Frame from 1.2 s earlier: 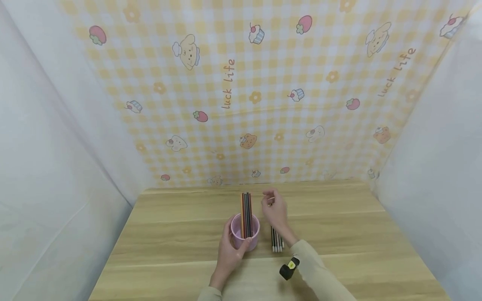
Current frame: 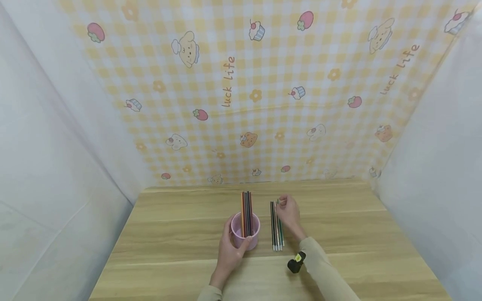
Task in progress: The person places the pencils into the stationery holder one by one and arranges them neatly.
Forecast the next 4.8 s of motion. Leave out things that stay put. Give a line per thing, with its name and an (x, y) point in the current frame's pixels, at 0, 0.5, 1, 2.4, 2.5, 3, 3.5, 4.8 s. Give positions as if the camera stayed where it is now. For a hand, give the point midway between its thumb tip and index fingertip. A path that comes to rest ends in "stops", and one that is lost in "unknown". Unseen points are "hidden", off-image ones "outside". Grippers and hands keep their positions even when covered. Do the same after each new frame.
green striped pencil: (281, 225) (281, 225) (282, 223) (286, 222) (286, 222) (282, 218) (277, 212) (258, 199)
right hand: (277, 204) (278, 209) (279, 210) (281, 209) (280, 208) (276, 203) (272, 197) (258, 186)

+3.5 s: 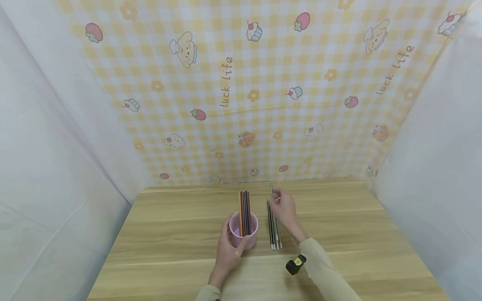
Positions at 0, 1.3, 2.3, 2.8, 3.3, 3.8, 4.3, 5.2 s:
green striped pencil: (275, 211) (256, 198) (242, 210) (235, 215) stops
right hand: (270, 196) (256, 185) (239, 200) (237, 204) (246, 201) (260, 193) (270, 192) (275, 203)

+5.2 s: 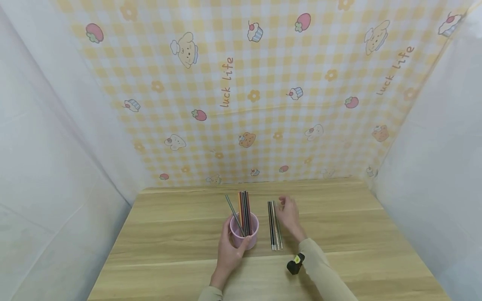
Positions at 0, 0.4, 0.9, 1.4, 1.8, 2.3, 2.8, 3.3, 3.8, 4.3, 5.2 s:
green striped pencil: (278, 225) (278, 225) (282, 226) (284, 227) (285, 226) (282, 224) (277, 220) (273, 211) (265, 204) (255, 200) (242, 211)
right hand: (276, 204) (275, 210) (277, 212) (278, 214) (282, 211) (278, 206) (274, 200) (271, 193) (264, 186) (255, 184) (239, 201)

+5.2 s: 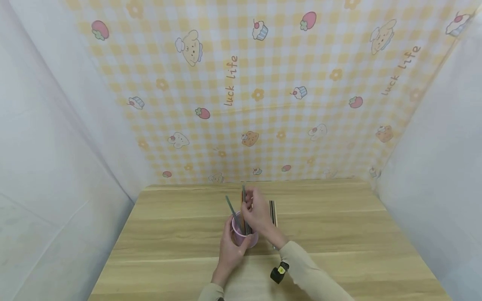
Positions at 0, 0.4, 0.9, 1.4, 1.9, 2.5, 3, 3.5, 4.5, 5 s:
yellow pencil: (276, 221) (276, 221) (276, 221) (276, 221) (276, 221) (276, 221) (276, 221) (281, 227) (286, 225) (281, 221)
right hand: (241, 199) (240, 203) (248, 199) (259, 198) (269, 200) (274, 205) (275, 211) (275, 213) (277, 212) (275, 209)

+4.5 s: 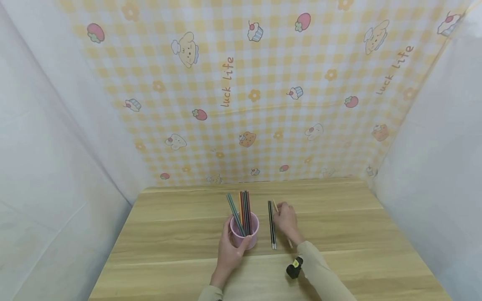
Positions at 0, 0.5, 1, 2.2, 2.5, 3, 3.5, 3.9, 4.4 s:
yellow pencil: (282, 224) (278, 220) (277, 216) (268, 204) (265, 201) (257, 198) (249, 206) (246, 211) (242, 213)
right hand: (275, 212) (273, 209) (272, 205) (266, 190) (263, 187) (256, 185) (246, 193) (243, 201) (247, 201)

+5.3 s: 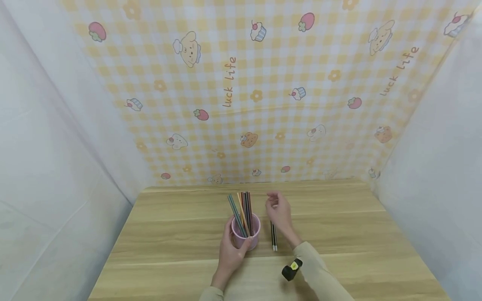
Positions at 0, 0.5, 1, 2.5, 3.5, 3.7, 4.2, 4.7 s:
black striped pencil: (274, 232) (274, 232) (277, 225) (284, 228) (274, 217) (270, 216) hidden hidden
right hand: (265, 200) (271, 205) (271, 213) (275, 214) (271, 200) (271, 197) (267, 190) (261, 188)

